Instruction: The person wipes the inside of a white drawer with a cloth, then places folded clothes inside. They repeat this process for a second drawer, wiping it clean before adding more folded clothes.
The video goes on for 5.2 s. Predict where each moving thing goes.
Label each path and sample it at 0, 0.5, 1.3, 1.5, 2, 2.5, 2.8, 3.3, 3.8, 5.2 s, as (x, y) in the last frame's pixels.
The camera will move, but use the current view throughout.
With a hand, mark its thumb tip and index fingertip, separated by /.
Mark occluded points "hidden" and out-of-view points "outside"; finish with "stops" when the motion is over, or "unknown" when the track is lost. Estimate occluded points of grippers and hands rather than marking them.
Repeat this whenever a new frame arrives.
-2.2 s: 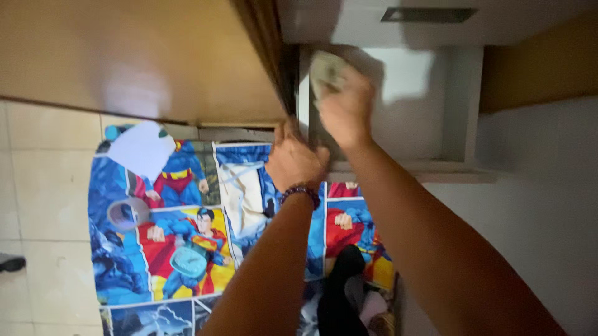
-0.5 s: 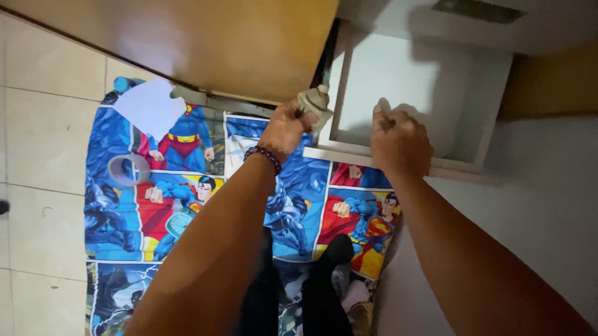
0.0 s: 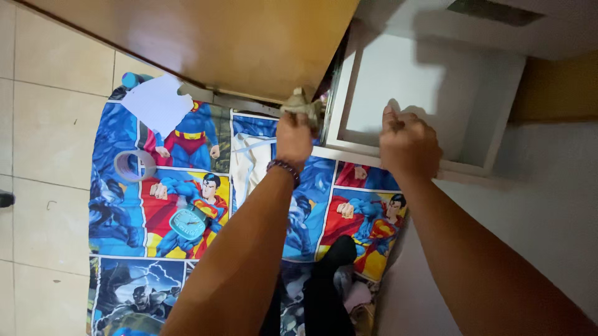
beige cleaning cloth: (303, 105) (320, 106) (322, 110) (320, 104) (302, 127) (400, 119) (471, 110) (486, 146) (427, 136) (418, 128)
white drawer: (425, 105) (423, 104) (423, 102) (423, 100) (422, 102) (430, 97) (438, 90) (420, 87) (417, 88) (409, 67)
left hand: (305, 110)/(306, 113) (324, 120)/(328, 114) (326, 120)/(328, 111) (320, 113)/(320, 108) (296, 144)/(295, 141) (391, 146)/(392, 129) (411, 131)/(403, 113) (399, 134)/(378, 131) (397, 133)/(377, 130) (402, 141)/(401, 129)
right hand: (388, 109)/(396, 124) (388, 107)/(395, 125) (386, 105)/(393, 129) (387, 105)/(391, 130) (391, 107)/(395, 124) (440, 103)/(415, 96) (457, 119)/(462, 109) (475, 148)/(490, 143) (425, 137)/(428, 135) (409, 134)/(423, 134)

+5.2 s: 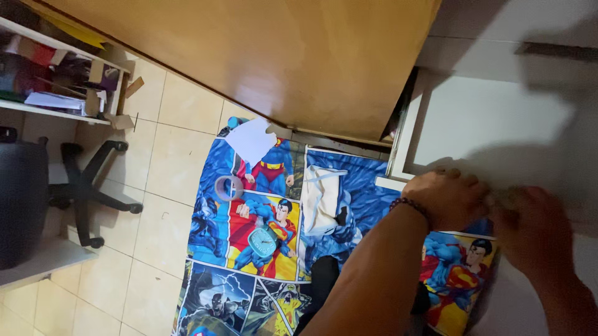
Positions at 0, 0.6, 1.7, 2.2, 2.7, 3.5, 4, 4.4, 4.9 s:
beige cleaning cloth: (505, 200) (501, 199) (596, 198) (557, 236) (499, 228) (506, 209) (510, 205) (475, 210) (543, 136)
white drawer: (491, 140) (510, 169) (495, 159) (498, 161) (496, 167) (493, 170) (498, 166) (487, 179) (484, 173)
left hand: (484, 214)/(483, 200) (489, 200)/(480, 163) (483, 226)/(496, 210) (485, 225)/(497, 214) (486, 231)/(480, 212) (464, 218)/(447, 218) (468, 217)/(449, 216) (468, 221)/(444, 219) (468, 220)/(440, 220)
right hand: (494, 204)/(512, 207) (511, 190)/(516, 193) outside/(593, 191) (543, 228)/(559, 229) (503, 236)/(518, 227) (496, 210)/(498, 206) (491, 212)/(502, 208) (480, 211)/(483, 201) (518, 131)/(539, 128)

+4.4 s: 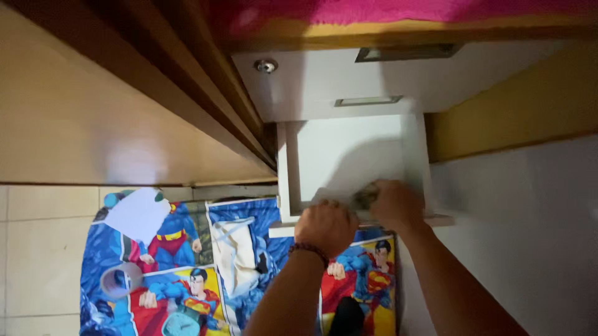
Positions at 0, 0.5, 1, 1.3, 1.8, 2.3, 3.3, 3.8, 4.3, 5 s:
beige cleaning cloth: (365, 197) (388, 121) (317, 123) (381, 129) (389, 179) (398, 146) (378, 173) (339, 193) (357, 173) (303, 200)
white drawer: (353, 171) (349, 167) (359, 163) (350, 171) (345, 171) (345, 168) (342, 165) (344, 170) (338, 168) (333, 162)
left hand: (354, 211)/(340, 215) (353, 211)/(337, 217) (354, 222)/(346, 212) (355, 215)/(339, 217) (354, 214)/(336, 217) (350, 211)/(337, 213) (347, 210)/(332, 213) (346, 213)/(329, 216) (343, 217)/(325, 222) (337, 220)/(330, 216)
right hand: (368, 196)/(369, 186) (370, 122)/(384, 115) (299, 145)/(293, 133) (350, 144)/(350, 125) (378, 180)/(382, 182) (398, 156)/(420, 133) (382, 179)/(381, 164) (355, 192)/(350, 185) (361, 187)/(363, 178) (345, 221)/(329, 207)

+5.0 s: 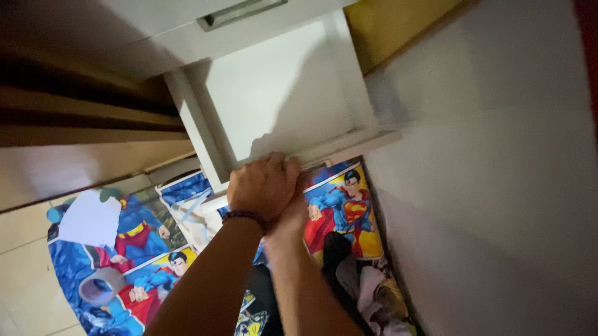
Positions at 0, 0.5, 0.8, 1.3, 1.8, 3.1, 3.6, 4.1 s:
beige cleaning cloth: (251, 155) (216, 182) (197, 197) (365, 176) (417, 139) (394, 92) (257, 158) (189, 152)
white drawer: (276, 105) (281, 102) (280, 101) (287, 108) (283, 106) (283, 113) (283, 104) (304, 105)
left hand: (293, 171)/(286, 168) (297, 159)/(282, 166) (297, 158)/(285, 167) (302, 163)/(283, 171) (301, 163)/(285, 173) (299, 166)/(285, 166) (258, 159)/(270, 144) (178, 154)/(188, 147)
right hand: (307, 170)/(287, 158) (308, 169)/(291, 157) (297, 186)/(281, 176) (392, 156)/(384, 144) (436, 134)/(419, 124) (380, 82)/(384, 99) (276, 195)/(278, 156) (294, 131)/(315, 104)

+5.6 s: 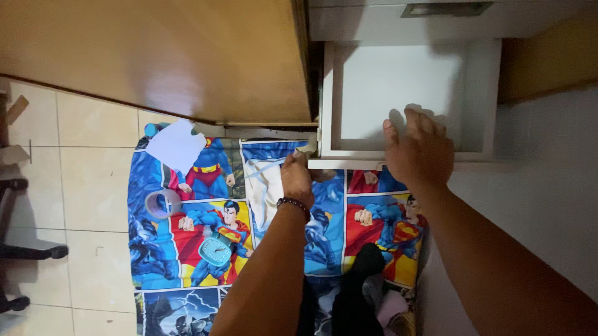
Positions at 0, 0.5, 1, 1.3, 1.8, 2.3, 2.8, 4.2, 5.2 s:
beige cleaning cloth: (309, 155) (309, 147) (314, 132) (312, 129) (311, 145) (336, 124) (334, 107) (336, 116) (476, 75)
white drawer: (409, 103) (410, 108) (410, 105) (409, 104) (410, 103) (412, 99) (407, 97) (404, 96) (392, 102)
left hand: (302, 155)/(309, 155) (296, 147)/(301, 149) (315, 130)/(314, 129) (312, 128)/(312, 125) (309, 148)/(311, 150) (317, 125)/(326, 121) (327, 145)/(336, 119) (327, 142)/(335, 125) (396, 181)/(375, 136)
right hand: (387, 126)/(411, 112) (390, 130)/(411, 115) (388, 127)/(411, 111) (387, 127)/(409, 112) (388, 125)/(411, 112) (391, 124)/(411, 112) (388, 123)/(409, 109) (387, 117)/(411, 105) (460, 105)/(490, 68)

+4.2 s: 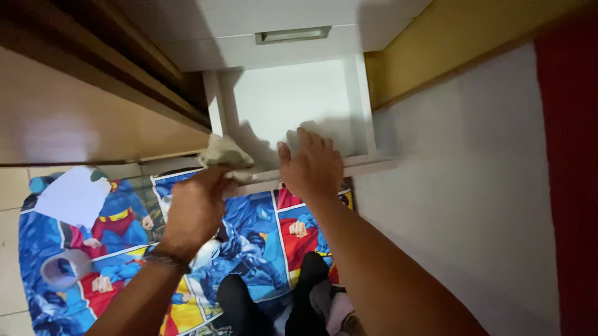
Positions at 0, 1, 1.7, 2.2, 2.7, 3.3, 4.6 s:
beige cleaning cloth: (227, 157) (346, 95) (330, 76) (321, 60) (326, 161) (315, 168) outside
white drawer: (292, 123) (285, 130) (281, 128) (276, 126) (285, 114) outside hidden
left hand: (223, 184)/(229, 165) (303, 206)/(279, 165) (303, 179)/(276, 167) (298, 175)/(277, 165) (298, 169)/(280, 139) unknown
right hand: (281, 146)/(302, 130) (343, 123)/(354, 88) (329, 96)/(333, 62) (333, 53)/(354, 58) (348, 160)/(344, 145) (329, 161)/(332, 126) outside

